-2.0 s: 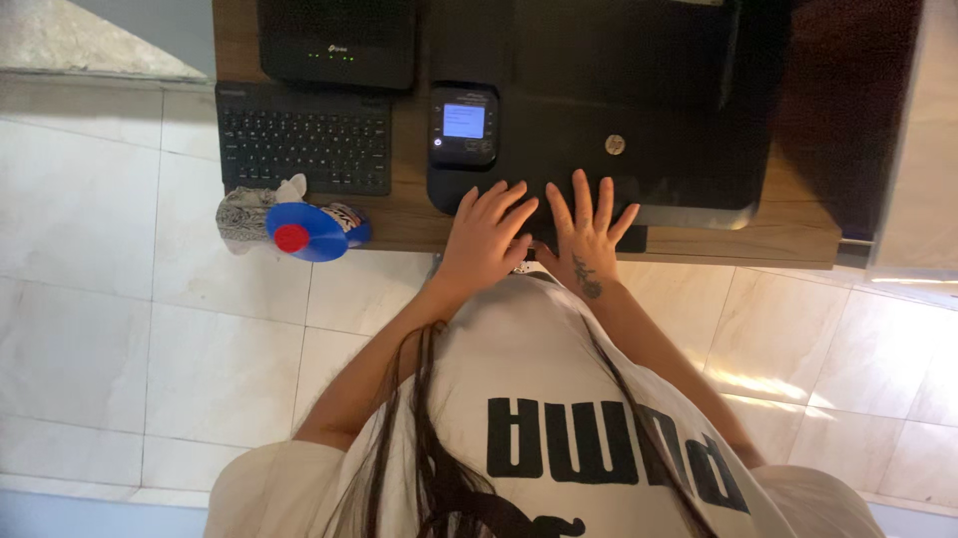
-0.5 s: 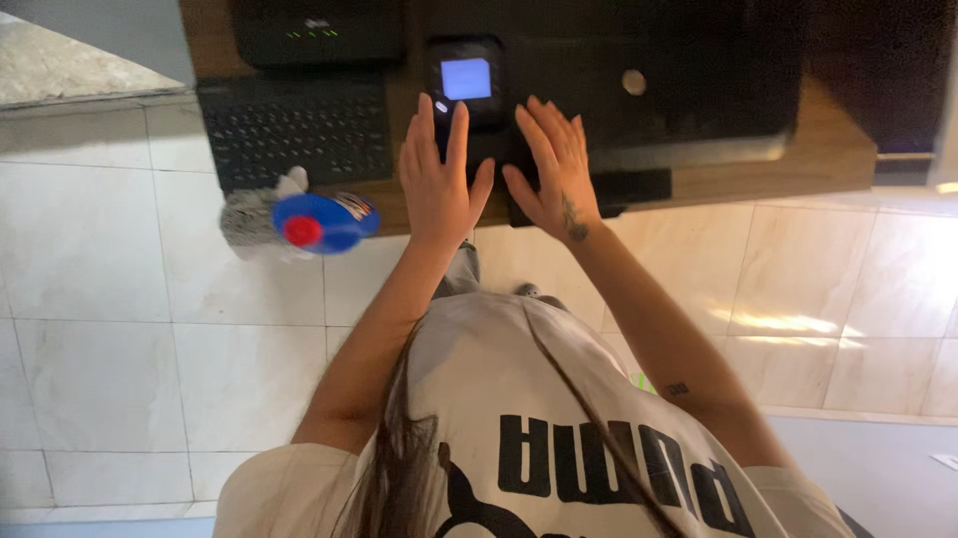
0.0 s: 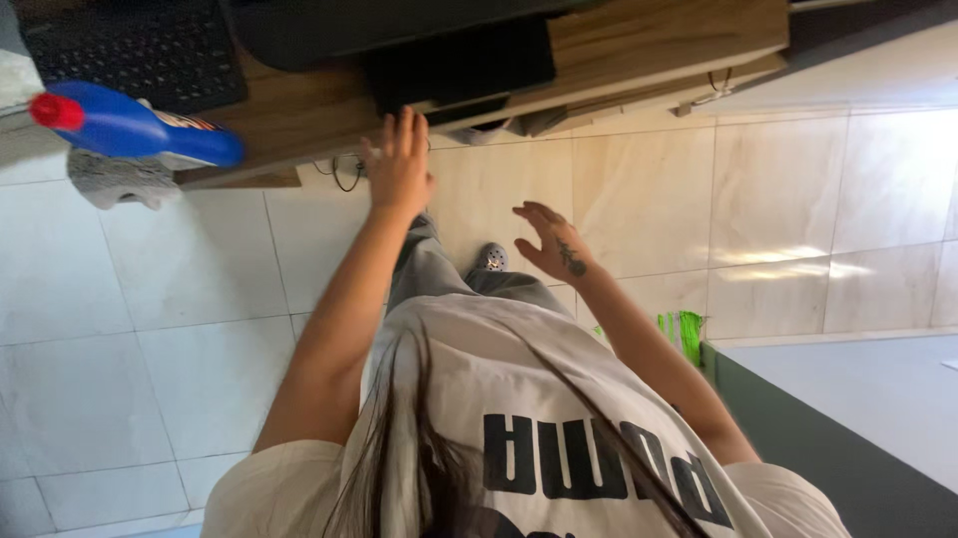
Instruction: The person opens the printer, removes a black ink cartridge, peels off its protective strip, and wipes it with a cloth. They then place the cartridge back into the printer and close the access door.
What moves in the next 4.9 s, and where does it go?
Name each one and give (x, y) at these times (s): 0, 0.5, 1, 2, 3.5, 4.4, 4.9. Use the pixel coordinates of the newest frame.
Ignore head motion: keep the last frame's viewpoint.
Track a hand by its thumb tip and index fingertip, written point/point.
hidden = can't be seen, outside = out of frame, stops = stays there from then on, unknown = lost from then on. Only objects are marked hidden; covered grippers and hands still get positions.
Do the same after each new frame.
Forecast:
left hand: (427, 177)/(420, 116) (422, 103)/(411, 75) (453, 148)/(454, 138) (466, 92)/(458, 79) (455, 104)/(458, 77) (453, 103)/(447, 84) (444, 99)/(442, 87)
right hand: (519, 243)/(516, 208) (534, 219)/(530, 197) (535, 110)/(569, 60) (564, 49)/(570, 27) (459, 73)/(485, 26) (471, 105)/(485, 66) (486, 100)/(504, 71)

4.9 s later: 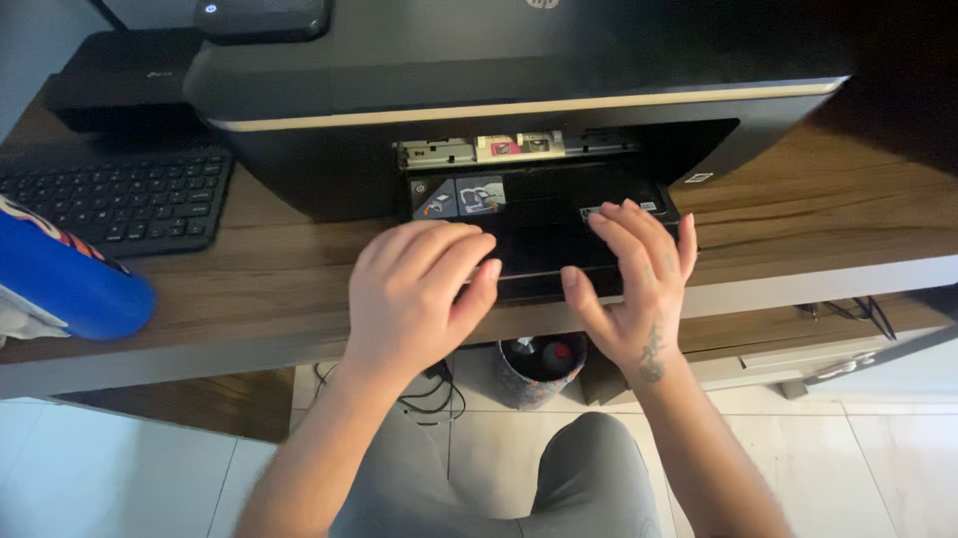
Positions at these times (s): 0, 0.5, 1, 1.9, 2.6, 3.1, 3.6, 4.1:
left hand: (492, 262)/(487, 241) (478, 256)/(475, 243) (482, 250)/(479, 237) (539, 154)/(534, 106) (528, 126)/(531, 77) (530, 92)/(521, 64) (534, 124)/(535, 84) (539, 193)/(526, 97)
right hand: (570, 266)/(598, 216) (594, 258)/(624, 213) (608, 240)/(631, 207) (580, 59)/(557, 89) (557, 56)/(565, 62) (563, 55)/(579, 64) (584, 69)/(567, 79) (612, 117)/(608, 157)

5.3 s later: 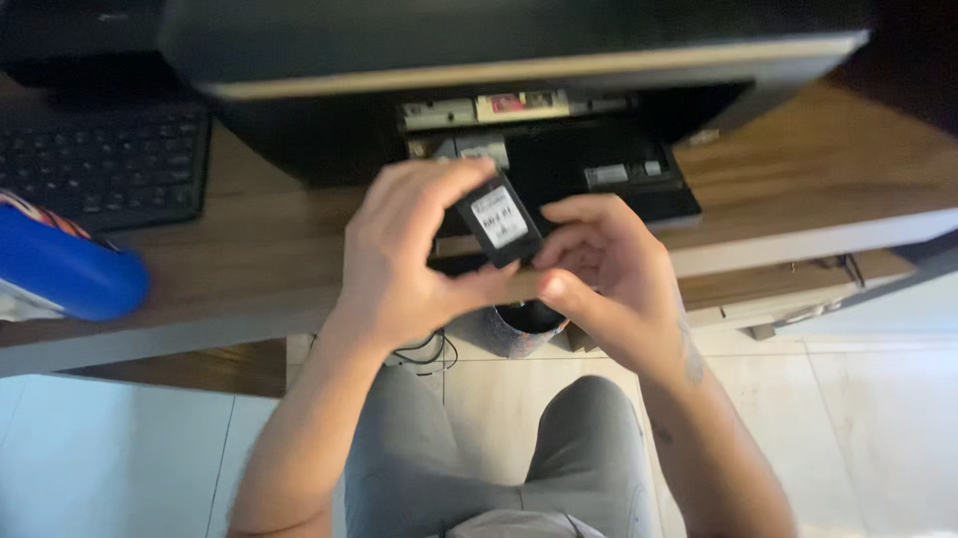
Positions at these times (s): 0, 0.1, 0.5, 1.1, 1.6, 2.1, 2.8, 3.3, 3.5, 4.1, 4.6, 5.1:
black ink cartridge: (500, 220) (507, 219) (470, 151) hidden hidden (559, 488) hidden hidden hidden hidden hidden hidden
white cartridge sticker label: (498, 218) (505, 217) (447, 140) hidden hidden hidden hidden hidden hidden hidden hidden hidden
left hand: (514, 267)/(483, 173) (506, 271)/(487, 165) (502, 275)/(437, 58) unknown
right hand: (548, 282)/(552, 221) (569, 271)/(565, 199) outside unknown

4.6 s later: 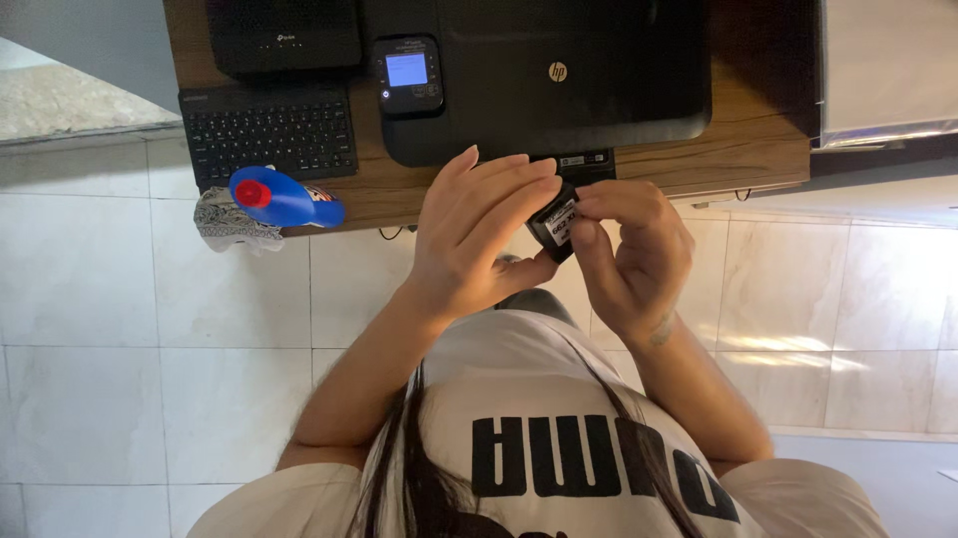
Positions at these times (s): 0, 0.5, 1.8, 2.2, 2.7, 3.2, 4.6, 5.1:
black ink cartridge: (557, 223) (561, 218) (575, 217) (581, 212) (582, 208) (585, 222) (625, 224) (622, 221)
white cartridge sticker label: (561, 223) (566, 218) (580, 217) (586, 212) (588, 207) (589, 222) (627, 233) (619, 235)
left hand: (552, 247)/(552, 187) (560, 233)/(563, 180) (583, 242)/(572, 180) (587, 234)/(580, 173) (580, 216)/(585, 168) (591, 230)/(582, 183) (609, 261)/(626, 184) (612, 271)/(628, 171)
right hand: (573, 219)/(590, 199) (575, 194)/(591, 187) (602, 184)/(609, 194) (599, 179)/(614, 190) (609, 173)/(615, 173) (614, 183)/(618, 195) (634, 218)/(657, 236) (623, 233)/(646, 243)

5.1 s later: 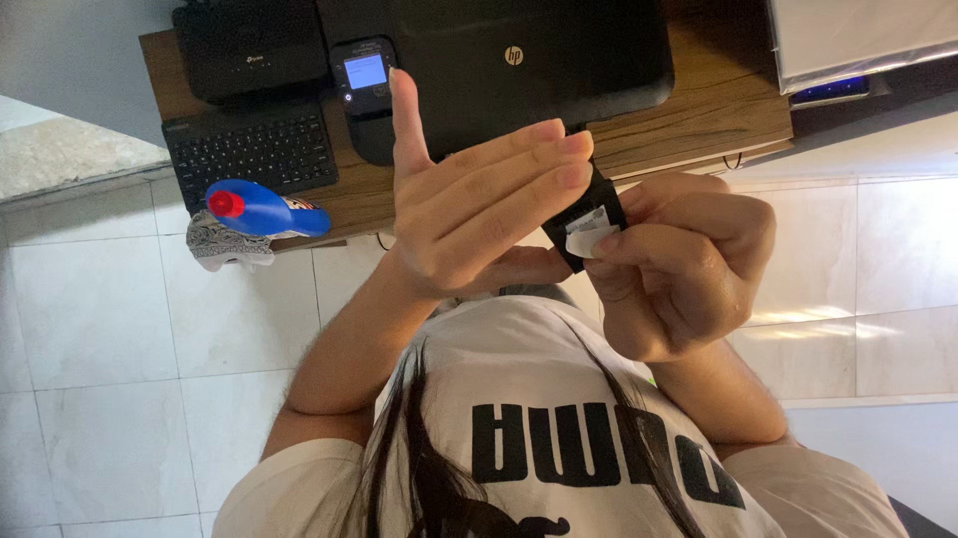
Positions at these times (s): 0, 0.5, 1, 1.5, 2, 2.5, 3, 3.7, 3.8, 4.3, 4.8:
black ink cartridge: (585, 220) (592, 232) (588, 234) (589, 241) (582, 229) (580, 229) (578, 218) (576, 221) (577, 222) (552, 204) (555, 201)
white cartridge sticker label: (588, 235) (594, 249) (591, 255) (590, 268) (586, 257) (584, 257) (606, 237) (604, 241) (608, 240) (564, 202) (565, 196)
left hand: (578, 269)/(589, 171) (583, 286)/(601, 175) (590, 279)/(595, 176) (587, 259)/(592, 185) (575, 271)/(583, 173) (573, 271)/(585, 171) (597, 278)/(581, 148) (590, 276)/(585, 153) (579, 273)/(585, 159) (554, 253)/(559, 152) (556, 236)/(556, 151)
right hand: (592, 232)/(614, 241) (590, 255)/(615, 265) (589, 257)/(605, 280) (576, 272)/(601, 300) (576, 269)/(597, 292) (571, 267)/(592, 293) (614, 281)/(637, 264) (616, 283)/(639, 262) (626, 260)/(646, 247) (581, 187)/(593, 184) (591, 172)/(612, 156)

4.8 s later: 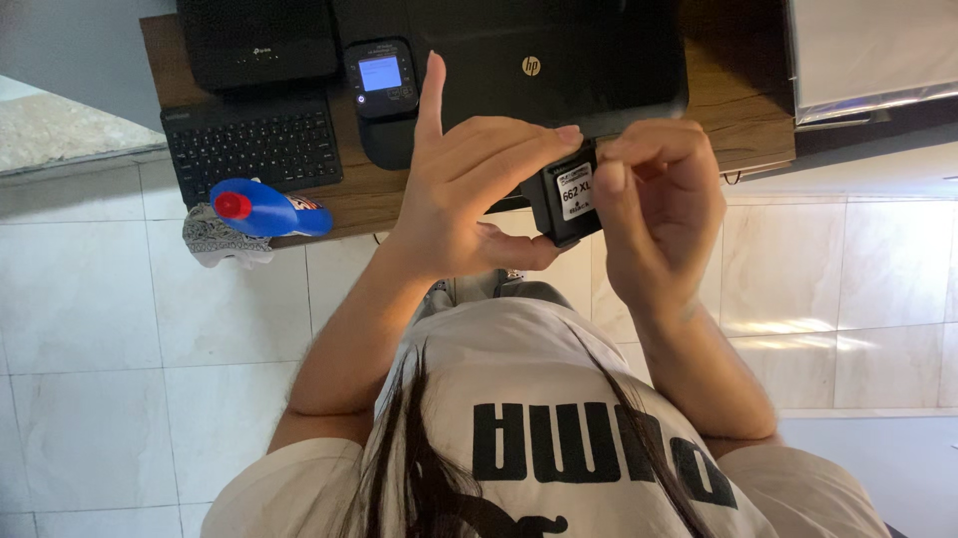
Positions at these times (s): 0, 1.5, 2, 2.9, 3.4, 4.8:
black ink cartridge: (566, 194) (576, 192) (580, 188) (591, 196) (537, 179) (137, 308)
white cartridge sticker label: (576, 190) (588, 174) (589, 174) (598, 191) (543, 176) hidden
left hand: (564, 230)/(569, 145) (578, 231)/(582, 143) (576, 222)/(582, 137) (596, 231)/(595, 145) (548, 210)/(541, 134) (101, 338)/(132, 287)
right hand: (604, 166)/(623, 152) (587, 193)/(642, 112) (584, 191)/(654, 120) (711, 125)/(685, 98) (710, 141)/(664, 116) (260, 218)/(236, 182)

